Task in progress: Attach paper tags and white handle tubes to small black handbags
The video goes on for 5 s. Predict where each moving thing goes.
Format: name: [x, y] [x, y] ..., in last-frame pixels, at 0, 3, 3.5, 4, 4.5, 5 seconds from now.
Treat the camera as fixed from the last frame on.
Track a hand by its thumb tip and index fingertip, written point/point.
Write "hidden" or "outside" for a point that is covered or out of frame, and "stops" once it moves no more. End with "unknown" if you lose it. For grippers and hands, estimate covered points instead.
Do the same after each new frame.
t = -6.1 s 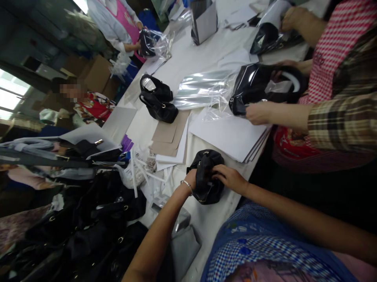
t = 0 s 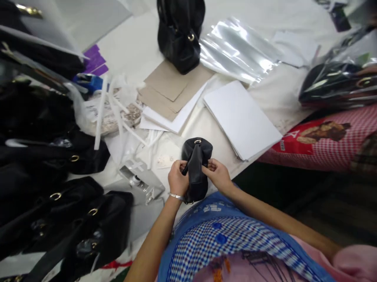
small black handbag: [196, 167] [206, 172] [209, 157] stops
white handle tube: hidden hidden hidden hidden [205, 195] [256, 211]
left hand: [189, 169]/[187, 165] [206, 169]/[196, 153] [158, 151]/[157, 146] [119, 136]/[119, 134] [209, 193]/[204, 181] [209, 154]/[212, 145]
right hand: [200, 166]/[203, 165] [219, 169]/[217, 155] [229, 173]/[225, 165] [229, 188]/[222, 181] [213, 218]/[200, 202] [258, 208]/[252, 214]

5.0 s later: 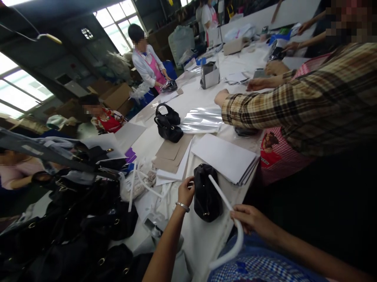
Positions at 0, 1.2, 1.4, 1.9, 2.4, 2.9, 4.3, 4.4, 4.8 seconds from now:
white handle tube: [233, 215] [212, 212] [216, 212] [216, 211] [207, 215] [210, 204] [197, 174] stops
left hand: [196, 186]/[196, 178] [196, 178]/[200, 169] [197, 176]/[200, 169] [200, 177]/[203, 169] [202, 179]/[201, 172] [208, 189]/[205, 184] [199, 199]/[198, 190] stops
right hand: [230, 211]/[234, 221] [207, 188]/[209, 194] [206, 191]/[208, 195] [203, 177]/[206, 182] [202, 174]/[204, 179] [202, 174]/[199, 176] [200, 182]/[197, 183] stops

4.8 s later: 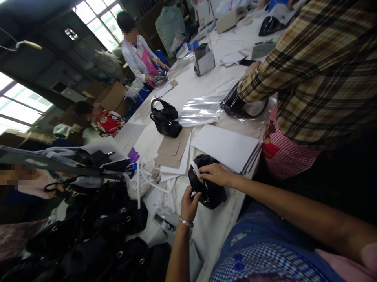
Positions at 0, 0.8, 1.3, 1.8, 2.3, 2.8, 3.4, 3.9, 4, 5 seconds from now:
white handle tube: [196, 170] [196, 172] [196, 176] [200, 173] [197, 177] [200, 177] [205, 171] [206, 172] [208, 172] [197, 168]
left hand: [201, 194]/[199, 186] [206, 199]/[202, 190] [205, 198]/[200, 189] [197, 189]/[197, 182] [196, 176]/[193, 177] [197, 175]/[196, 175] [204, 172]/[200, 175] [201, 171]/[191, 172] [205, 170]/[185, 169] [200, 163]/[191, 160]
right hand: [200, 179]/[200, 181] [202, 179]/[199, 182] [202, 183]/[199, 187] [205, 184]/[198, 180] [206, 185]/[205, 188] [201, 165]/[192, 162] [201, 163]/[196, 165] [206, 165]/[196, 161] [206, 164]/[197, 162] [202, 166]/[196, 163]

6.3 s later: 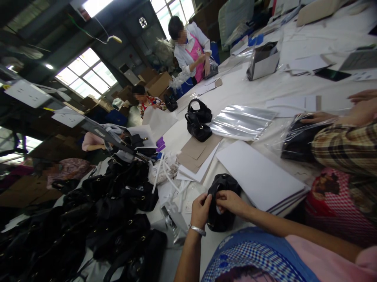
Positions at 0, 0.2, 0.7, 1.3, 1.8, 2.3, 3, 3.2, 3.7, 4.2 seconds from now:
small black handbag: [223, 203] [222, 202] [222, 201] [218, 202] [214, 205] [223, 207] [219, 207] [217, 199] [223, 203] [223, 206]
left hand: [211, 194]/[215, 196] [215, 201]/[211, 191] [216, 207]/[215, 200] [229, 221]/[223, 201] [221, 213]/[217, 204] [217, 208]/[219, 201] [207, 203]/[211, 196] [209, 195]/[207, 182] [212, 190]/[213, 186] [215, 200]/[217, 195]
right hand: [213, 200]/[215, 203] [213, 196]/[210, 195] [216, 201]/[211, 195] [218, 193]/[216, 193] [218, 196]/[216, 199] [216, 200]/[217, 203] [220, 191]/[220, 197] [216, 184]/[219, 194] [222, 199]/[217, 186] [223, 198]/[222, 198]

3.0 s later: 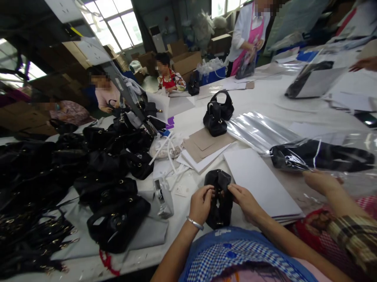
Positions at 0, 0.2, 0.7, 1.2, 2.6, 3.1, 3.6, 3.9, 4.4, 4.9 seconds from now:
small black handbag: [219, 199] [221, 192] [222, 197] [220, 199] [241, 87] [239, 94] [237, 100] [236, 104] stops
small black handbag: [140, 164] [140, 164] [140, 164] [140, 164] [140, 164] [140, 164] [142, 163] [136, 164] [163, 169] [200, 197]
left hand: [211, 191]/[215, 187] [214, 185]/[216, 173] [215, 182]/[217, 179] [216, 191]/[218, 188] [207, 139]/[206, 139] [192, 167]/[191, 167] [131, 150]/[125, 153] [125, 149]/[122, 148] [140, 159]/[142, 153] [183, 193]/[188, 183]
right hand: [228, 185]/[224, 191] [227, 178]/[226, 187] [227, 193]/[224, 180] [226, 193]/[225, 192] [246, 79]/[251, 86] unknown

